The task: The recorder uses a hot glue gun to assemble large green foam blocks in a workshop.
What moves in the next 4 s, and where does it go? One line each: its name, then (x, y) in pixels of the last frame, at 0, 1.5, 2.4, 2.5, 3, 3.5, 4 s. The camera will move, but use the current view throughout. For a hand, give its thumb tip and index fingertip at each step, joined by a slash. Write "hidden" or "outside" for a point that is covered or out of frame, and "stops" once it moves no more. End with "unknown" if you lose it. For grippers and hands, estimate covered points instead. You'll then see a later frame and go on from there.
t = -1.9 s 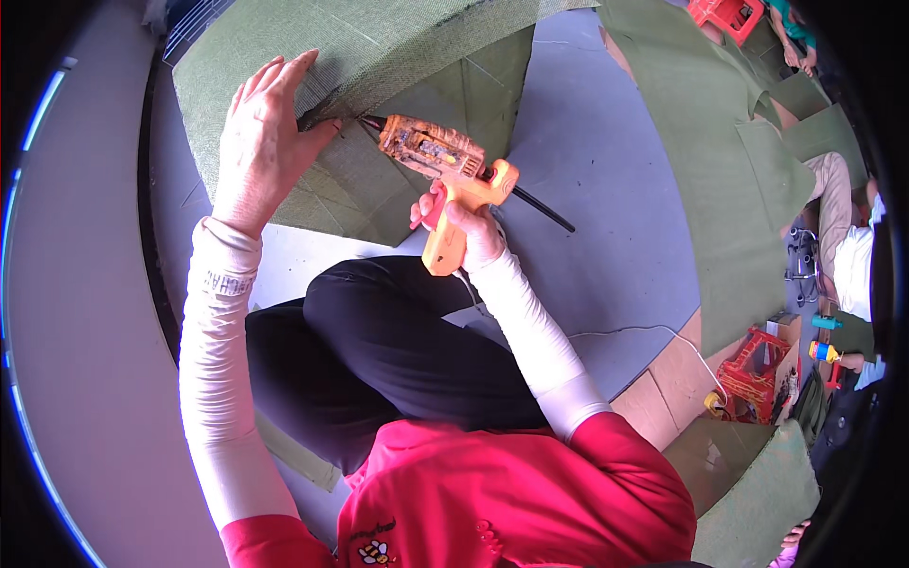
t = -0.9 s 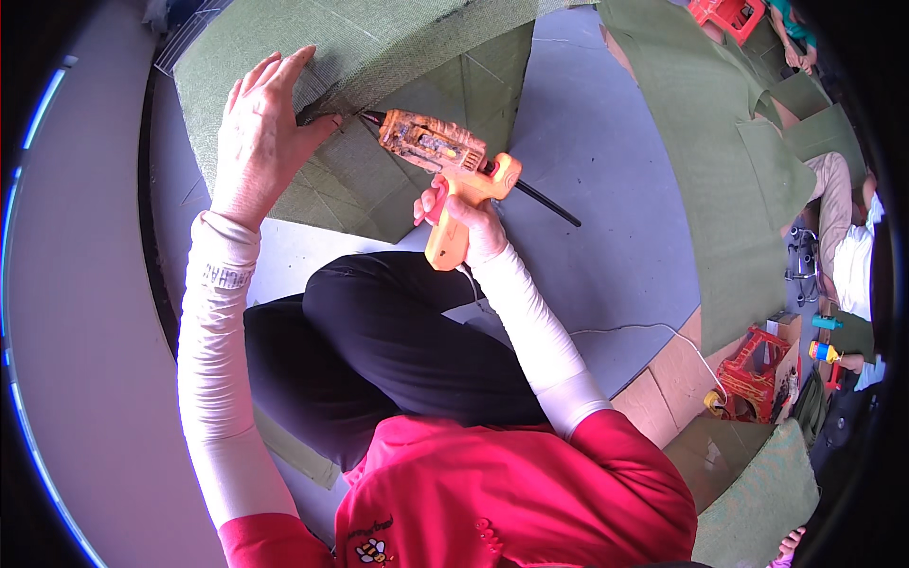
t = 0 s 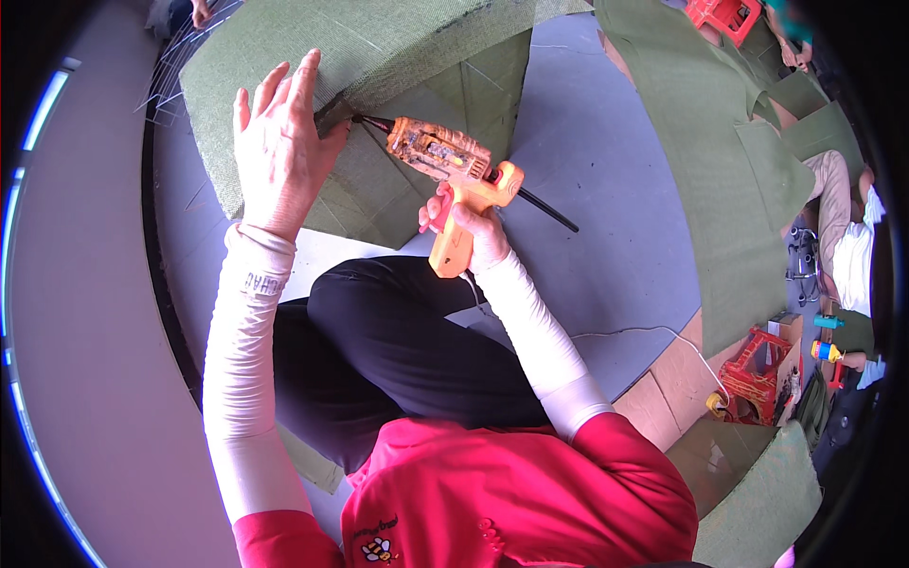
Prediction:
orange hot glue gun: (456, 172) (633, 265) (592, 255) (590, 257) (573, 265) (572, 268) (561, 273)
large green fabric-covered block: (381, 85) (369, 81) (363, 80) (363, 82) stops
left hand: (331, 119)/(316, 51) (351, 114)/(325, 53) (357, 112)/(331, 53) stops
right hand: (459, 210)/(441, 192) (623, 280)/(600, 259) (506, 309)/(499, 250) (505, 312)/(498, 253) (482, 321)/(481, 266) (480, 323)/(481, 266) (467, 314)/(475, 269)

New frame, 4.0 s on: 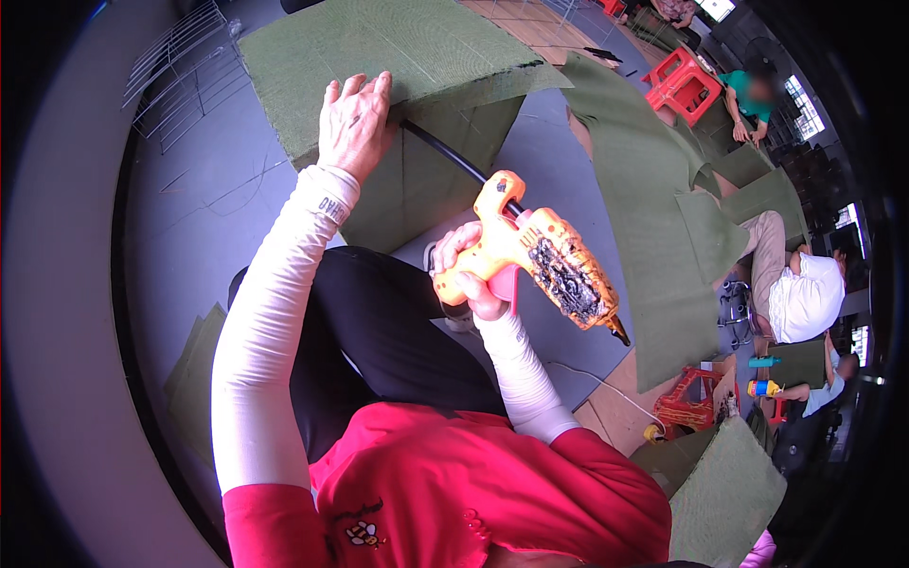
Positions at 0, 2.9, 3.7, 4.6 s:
orange hot glue gun: (528, 250) (521, 267) (524, 267) (528, 262)
right hand: (453, 279)/(464, 244) (449, 286)/(463, 250) (453, 289)/(466, 253) (472, 278)/(481, 250)

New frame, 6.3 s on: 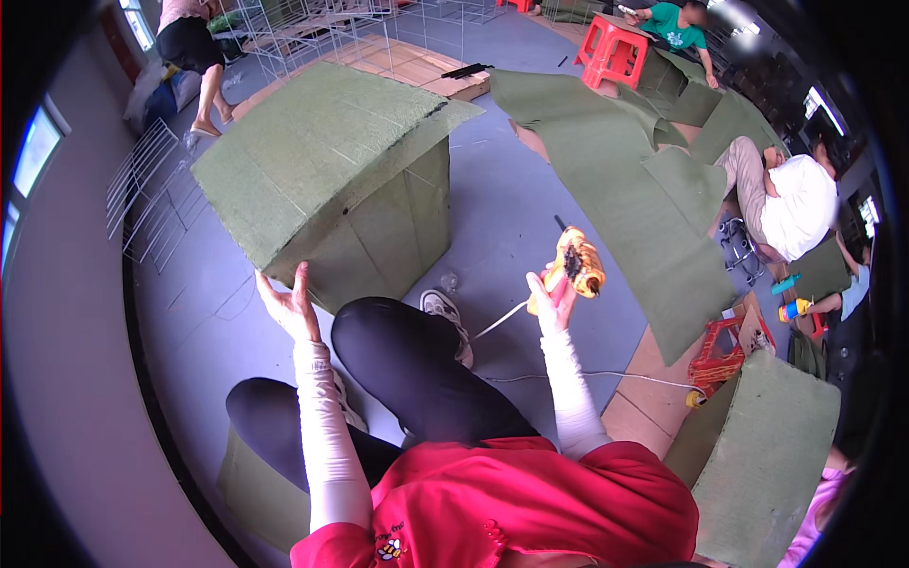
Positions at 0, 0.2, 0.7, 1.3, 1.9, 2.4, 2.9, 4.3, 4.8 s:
orange hot glue gun: (572, 266) (554, 254) (543, 266) (550, 269) (469, 256) (428, 246) (416, 242) (405, 230) (411, 232)
large green fabric-covered block: (344, 185) (337, 182) (320, 194) (333, 187) (345, 183) (357, 192) (366, 202) (357, 226) (360, 227)
left hand: (303, 265)/(260, 266) (300, 274)/(265, 271) (249, 293)/(233, 286) (351, 182)/(339, 147) (354, 180)/(359, 147) (351, 180)/(350, 171) (352, 189)/(356, 177) (338, 181)/(344, 164) (339, 180)/(347, 163)
right hand: (528, 278)/(549, 266) (519, 282)/(533, 270) (524, 297)/(526, 270) (533, 295)/(535, 269) (463, 288)/(460, 256) (423, 276)/(431, 249) (415, 271)/(421, 241) (401, 260)/(411, 233) (407, 257)/(416, 233)

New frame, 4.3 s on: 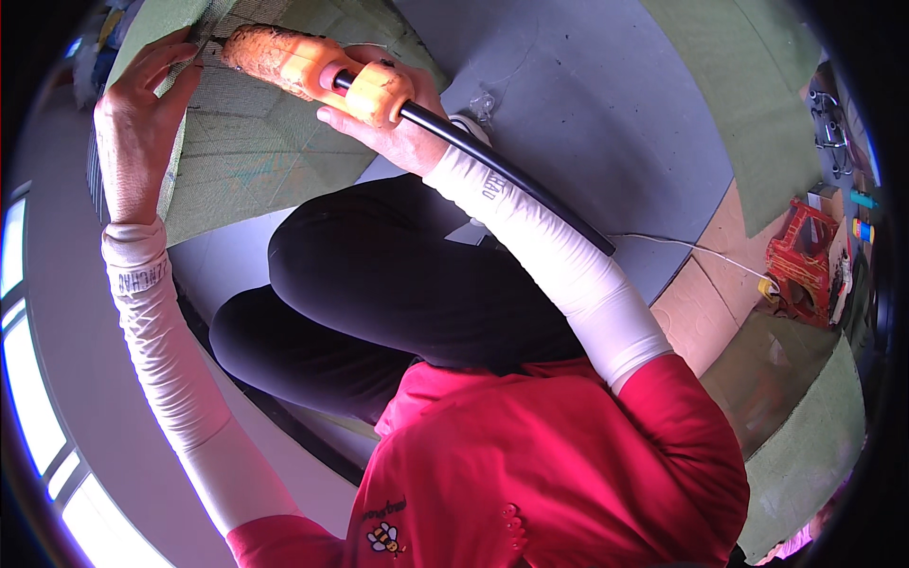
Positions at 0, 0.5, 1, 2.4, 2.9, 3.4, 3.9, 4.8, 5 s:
orange hot glue gun: (315, 74) (327, 73) (324, 71) (330, 70) (327, 69) (337, 67) (343, 65) (534, 89) (556, 107)
large green fabric-covered block: (249, 99) (255, 97) (253, 98) (253, 99) (250, 101) (250, 101) (251, 103) (230, 74) (226, 60)
left hand: (189, 67)/(192, 41) (192, 64)/(196, 36) (193, 63)/(196, 37) (195, 63)/(197, 34) (192, 64)/(195, 36) (190, 68)/(191, 40) (196, 68)/(196, 41) (220, 59)/(196, 18) (223, 65)/(202, 19)
right hand: (321, 121)/(331, 73) (329, 114)/(338, 70) (327, 114)/(338, 70) (330, 115)/(342, 70) (330, 115)/(344, 74) (335, 123)/(346, 81) (340, 123)/(361, 87) (553, 100)/(517, 89) (557, 110)/(538, 105)

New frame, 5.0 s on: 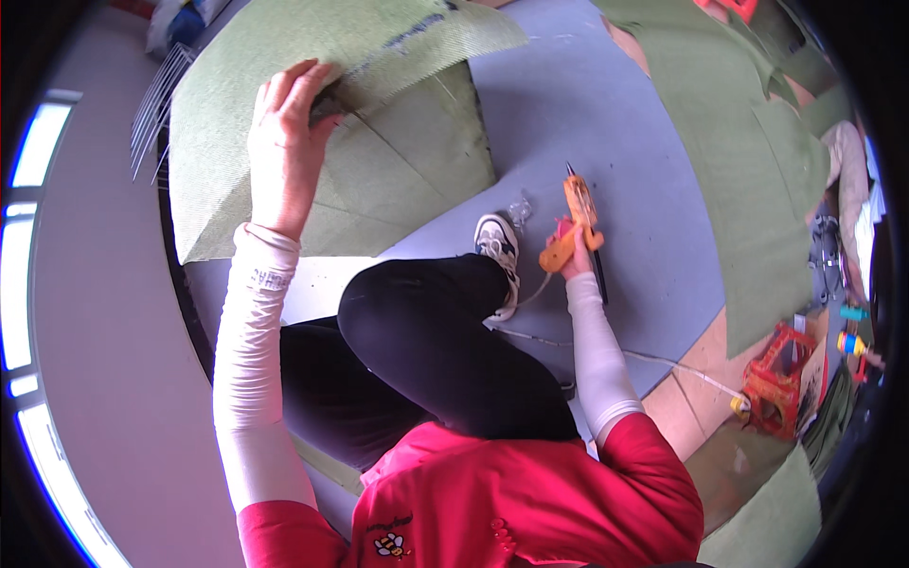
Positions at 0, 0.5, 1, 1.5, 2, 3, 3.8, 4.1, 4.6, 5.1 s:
orange hot glue gun: (578, 223) (589, 249) (590, 242) stops
large green fabric-covered block: (334, 116) (331, 102) (311, 105) (308, 105) (314, 74) (360, 69) (322, 99) (317, 107) (301, 104) (303, 107)
left hand: (328, 118)/(326, 66) (337, 116)/(334, 60) (337, 121)/(332, 62) (331, 112)/(316, 62) (346, 103)/(329, 58) (340, 107)/(315, 78) (323, 100)/(303, 64) (346, 110)/(333, 62) (341, 90)/(325, 46) (340, 97)/(329, 43)
right hand: (578, 225)/(562, 216) (590, 260)/(595, 265) (376, 102)/(387, 101) (375, 82)/(389, 97) (387, 80)/(401, 94) (364, 75)/(388, 84) (352, 85)/(374, 92) (376, 81)/(397, 87) (377, 74)/(405, 96) (375, 76)/(404, 97)

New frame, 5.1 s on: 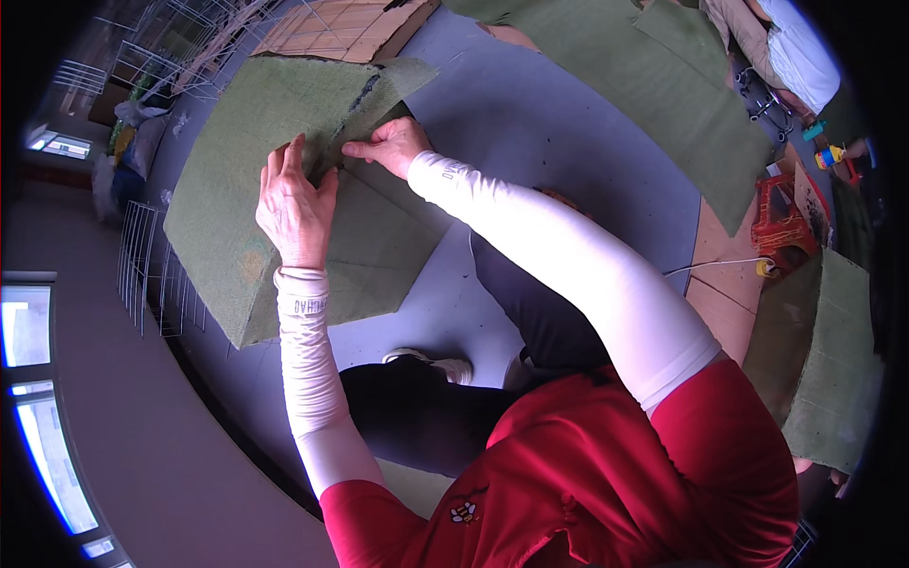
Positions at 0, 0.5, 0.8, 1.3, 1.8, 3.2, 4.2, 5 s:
left hand: (327, 175)/(303, 136) (328, 177)/(305, 136) (330, 169)/(306, 136) (329, 172)/(308, 135) (316, 185)/(308, 138) (185, 266)/(179, 245) (284, 260)/(257, 239) (285, 288)/(292, 260)

